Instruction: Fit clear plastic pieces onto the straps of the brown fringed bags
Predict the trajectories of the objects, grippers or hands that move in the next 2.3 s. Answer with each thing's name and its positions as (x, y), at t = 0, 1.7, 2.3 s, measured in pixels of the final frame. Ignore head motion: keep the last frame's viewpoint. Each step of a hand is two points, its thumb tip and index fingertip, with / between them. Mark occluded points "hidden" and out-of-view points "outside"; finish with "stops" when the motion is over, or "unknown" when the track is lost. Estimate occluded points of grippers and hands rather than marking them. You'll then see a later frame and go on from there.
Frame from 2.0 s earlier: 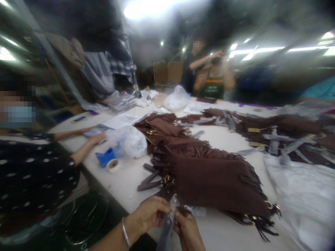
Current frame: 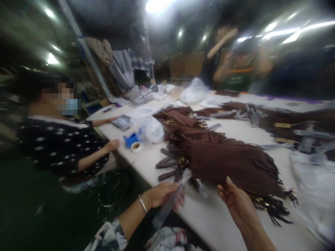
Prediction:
brown fringed bag with gold zipper: (230, 167) (236, 158) (230, 158)
left hand: (177, 184)/(184, 195) (191, 161)/(191, 162) (191, 147)/(194, 149)

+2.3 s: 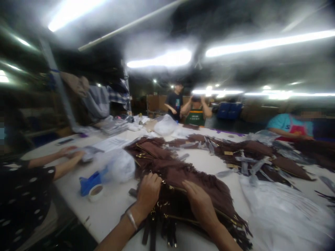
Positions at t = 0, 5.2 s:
brown fringed bag with gold zipper: (196, 190) (193, 197)
right hand: (191, 193)/(183, 183) outside

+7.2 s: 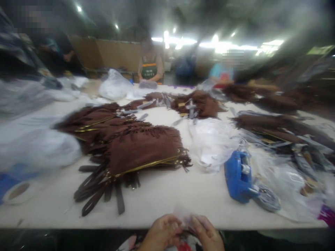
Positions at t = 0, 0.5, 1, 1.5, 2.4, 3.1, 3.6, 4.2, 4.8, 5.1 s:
small clear plastic piece: (184, 220) (144, 212) (123, 213) (114, 213) (39, 242) (64, 227) (84, 230) (86, 220) (94, 213) (94, 217)
left hand: (178, 223)/(180, 220) (142, 202)/(139, 210) (122, 209)/(126, 206) (113, 209)/(109, 217) (38, 227)/(47, 234) (70, 220)/(73, 226) (88, 222)/(89, 226) (90, 218)/(91, 222) (99, 209)/(94, 217) (101, 205)/(104, 210)
right hand: (193, 220)/(189, 220) (157, 212)/(156, 200) (125, 217)/(129, 220) (121, 213)/(124, 215) (50, 229)/(59, 229) (123, 196)/(127, 195) (112, 185)/(124, 176) (100, 188)/(103, 191) (100, 192)/(106, 190) (102, 191)/(107, 192)

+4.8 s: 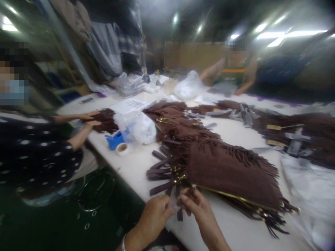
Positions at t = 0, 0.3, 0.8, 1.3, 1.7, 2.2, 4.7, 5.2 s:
small clear plastic piece: (172, 211) (174, 215) (186, 209) (191, 203) (194, 199) (194, 195) hidden hidden
left hand: (174, 209)/(171, 214) (178, 207)/(179, 213) (185, 196)/(189, 199) (188, 195)/(189, 190) (188, 194)/(193, 193) (194, 187)/(195, 190) unknown
right hand: (182, 195)/(183, 195) (185, 197)/(185, 197) (195, 205)/(192, 200) (197, 201)/(194, 204) (202, 197)/(199, 200) (199, 195)/(196, 195) outside outside

